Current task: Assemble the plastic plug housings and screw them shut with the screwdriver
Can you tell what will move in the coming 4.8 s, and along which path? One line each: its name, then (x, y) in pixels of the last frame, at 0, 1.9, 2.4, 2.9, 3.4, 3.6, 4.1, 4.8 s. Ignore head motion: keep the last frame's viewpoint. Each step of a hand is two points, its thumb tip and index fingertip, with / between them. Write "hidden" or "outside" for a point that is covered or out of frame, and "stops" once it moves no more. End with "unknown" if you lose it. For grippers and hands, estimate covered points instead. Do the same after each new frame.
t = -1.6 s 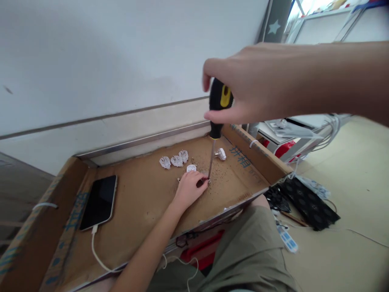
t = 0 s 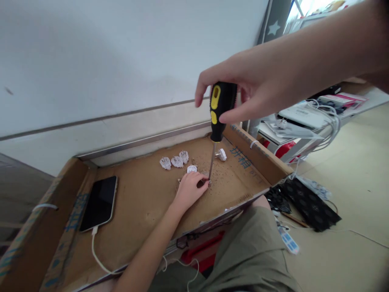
black and yellow screwdriver: (217, 130) (229, 103) (222, 166) stops
clear plastic plug base: (208, 183) (200, 170) (197, 158) (194, 148) (198, 151) (199, 150) (193, 157) (190, 159)
left hand: (207, 182)/(208, 181) (201, 176)/(203, 174) (187, 169)/(190, 166) (186, 161)/(188, 157) (190, 159)/(190, 160) (192, 161)/(192, 160) (181, 153)/(182, 149) (185, 156)/(186, 154)
right hand: (219, 124)/(203, 99) (234, 105)/(245, 72) (225, 174)/(227, 173) (194, 148)/(195, 146) (199, 150)/(200, 147) (200, 150)/(201, 147) (194, 154)/(193, 153) (190, 159)/(189, 157)

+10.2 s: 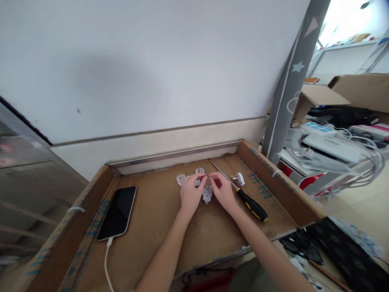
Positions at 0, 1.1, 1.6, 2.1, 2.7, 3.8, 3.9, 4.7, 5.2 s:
clear plastic plug base: (208, 181) (211, 180) (216, 174) (216, 176) (213, 178) (213, 181) stops
left hand: (205, 177)/(205, 176) (207, 179)/(208, 177) (205, 188)/(208, 185) (206, 188)/(207, 185) (205, 181)/(207, 178) (208, 183)/(210, 177) (207, 182)/(208, 176) (205, 181)/(205, 181) (204, 181)/(206, 180)
right hand: (210, 177)/(210, 176) (211, 176)/(209, 174) (220, 170)/(218, 169) (219, 171)/(218, 169) (214, 172)/(213, 171) (212, 174)/(209, 174) stops

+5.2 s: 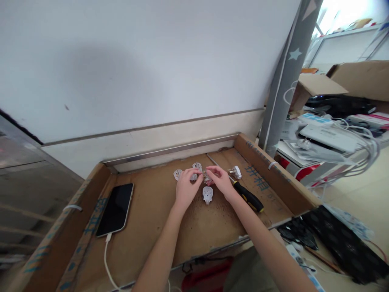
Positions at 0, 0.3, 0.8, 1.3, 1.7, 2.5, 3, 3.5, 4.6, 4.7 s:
left hand: (200, 176)/(202, 175) (202, 178)/(204, 178) (202, 179)/(202, 179) (202, 177)/(201, 178) (196, 178)/(199, 175) (194, 198)/(196, 198) (200, 173)/(201, 171) (201, 177)/(203, 174) stops

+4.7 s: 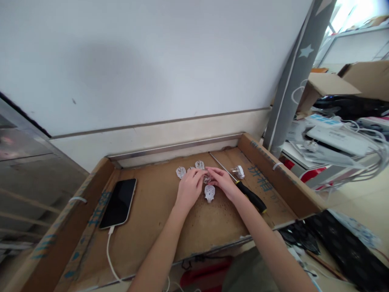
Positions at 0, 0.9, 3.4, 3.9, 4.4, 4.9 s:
white plug housing cover: (209, 192) (209, 192) (206, 175) (207, 175) (204, 175) (203, 172)
clear plastic plug base: (207, 177) (207, 175) (219, 172) (213, 176) (207, 176) (202, 175)
left hand: (202, 176)/(208, 172) (203, 174)/(203, 165) (209, 185)/(204, 163) (210, 186)/(206, 164) (209, 183)/(203, 163) (210, 181)/(202, 164)
right hand: (209, 169)/(205, 169) (209, 169)/(205, 169) (220, 162)/(215, 163) (215, 167)/(213, 169) (211, 170)/(209, 168) (210, 169)/(208, 166)

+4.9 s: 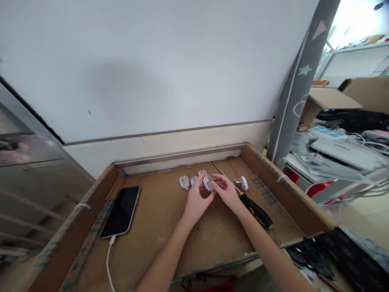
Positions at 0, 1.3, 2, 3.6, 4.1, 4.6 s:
white plug housing cover: (207, 182) (206, 179) (208, 179) (193, 176) stops
left hand: (214, 191)/(207, 174) (205, 182)/(206, 180) (207, 184)/(206, 176) (189, 179)/(189, 170) (189, 177)/(189, 170) (194, 177)/(190, 174)

